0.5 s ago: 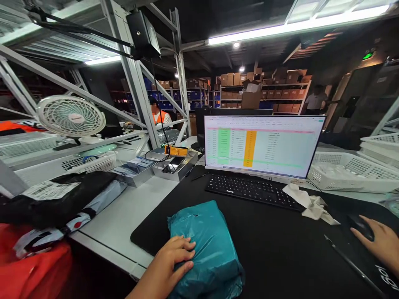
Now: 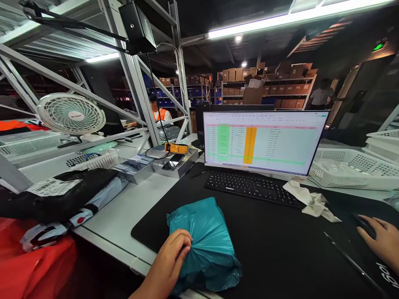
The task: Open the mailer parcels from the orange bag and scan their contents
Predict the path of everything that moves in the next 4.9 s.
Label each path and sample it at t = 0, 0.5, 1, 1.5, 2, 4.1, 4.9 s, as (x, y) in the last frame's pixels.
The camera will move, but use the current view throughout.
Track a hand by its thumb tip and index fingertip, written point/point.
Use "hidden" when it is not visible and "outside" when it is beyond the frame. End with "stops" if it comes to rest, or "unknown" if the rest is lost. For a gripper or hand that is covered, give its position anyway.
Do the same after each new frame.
teal plastic mailer: (203, 245) (209, 247) (225, 236) (233, 251) (226, 257) (228, 264) (217, 251)
flat pink box: hidden hidden hidden (234, 260) (234, 260) (304, 231) (305, 265)
left hand: (188, 245)/(189, 253) (195, 252)/(196, 258) (219, 267)/(217, 270) (181, 283)/(184, 262) outside/(193, 273) (213, 254)/(216, 254) (216, 228)/(220, 226)

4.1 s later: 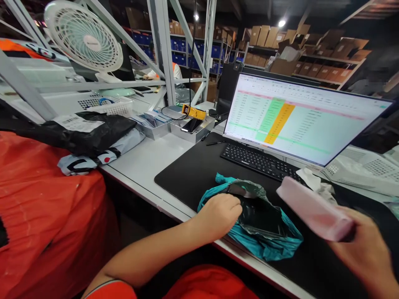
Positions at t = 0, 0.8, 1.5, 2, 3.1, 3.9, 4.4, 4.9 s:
teal plastic mailer: (251, 218) (237, 207) (226, 207) (223, 199) stops
flat pink box: (314, 208) (312, 230) stops
small white plastic-wrapped item: hidden hidden (228, 178) (261, 193) (280, 219) (263, 195) (254, 204) (256, 203)
black utility knife: (355, 248) (355, 248) (355, 248) (355, 248) (355, 248) (355, 247) (355, 246) (357, 227)
left hand: (234, 208)/(236, 209) (236, 190)/(240, 189) (219, 183)/(215, 170) (253, 191)/(253, 180) (261, 221)/(260, 227) (257, 213)/(253, 191) (237, 207)/(242, 200) (239, 202)/(241, 204)
right hand: (324, 232)/(323, 215) (271, 241)/(257, 224) (253, 205)/(250, 207) (267, 204)/(265, 192) (283, 210)/(279, 212) (333, 208)/(330, 202) (339, 243)/(341, 242) (353, 239)/(342, 230)

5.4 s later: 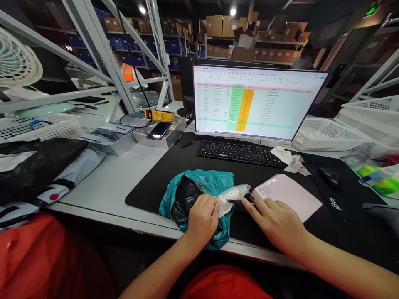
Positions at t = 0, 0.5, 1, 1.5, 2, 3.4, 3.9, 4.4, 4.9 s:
small white plastic-wrapped item: (231, 198) (229, 199) (225, 199) (224, 196) (227, 192) (231, 201) (227, 188) (231, 196) (227, 194)
black utility knife: (251, 199) (327, 177) (331, 208) stops
left hand: (217, 203)/(221, 205) (215, 202)/(216, 208) (228, 193)/(224, 193) (224, 184)/(225, 188) (226, 181)/(225, 186) (235, 185)/(229, 195) (221, 167)/(222, 174) (229, 174)/(230, 183) (221, 165)/(220, 176)
right hand: (263, 212)/(244, 199) (333, 189)/(327, 177) (317, 187)/(313, 179) (233, 192)/(228, 186) (236, 189)/(232, 188) (241, 189)/(243, 196) (246, 175)/(246, 181) (236, 195)/(231, 195) (244, 187)/(240, 192)

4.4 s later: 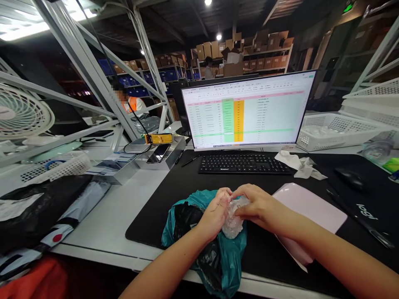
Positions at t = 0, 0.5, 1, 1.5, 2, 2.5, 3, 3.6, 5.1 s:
small white plastic-wrapped item: (234, 218) (229, 217) (239, 215) (237, 223) (234, 214) (218, 196) (238, 206) (240, 202) (235, 204)
left hand: (227, 193)/(232, 203) (218, 184)/(220, 196) (238, 205)/(235, 208) (231, 221)/(235, 215) (228, 212)/(230, 207) (207, 197)/(206, 194) (232, 199)/(228, 204) (237, 214)/(230, 210) (236, 208)/(227, 209)
right hand: (240, 216)/(234, 218) (248, 205)/(244, 212) (242, 205)/(239, 207) (238, 221)/(234, 221) (238, 223)/(239, 217) (258, 196)/(265, 199) (246, 212)/(239, 190) (248, 211)/(246, 213) (241, 203)/(244, 208)

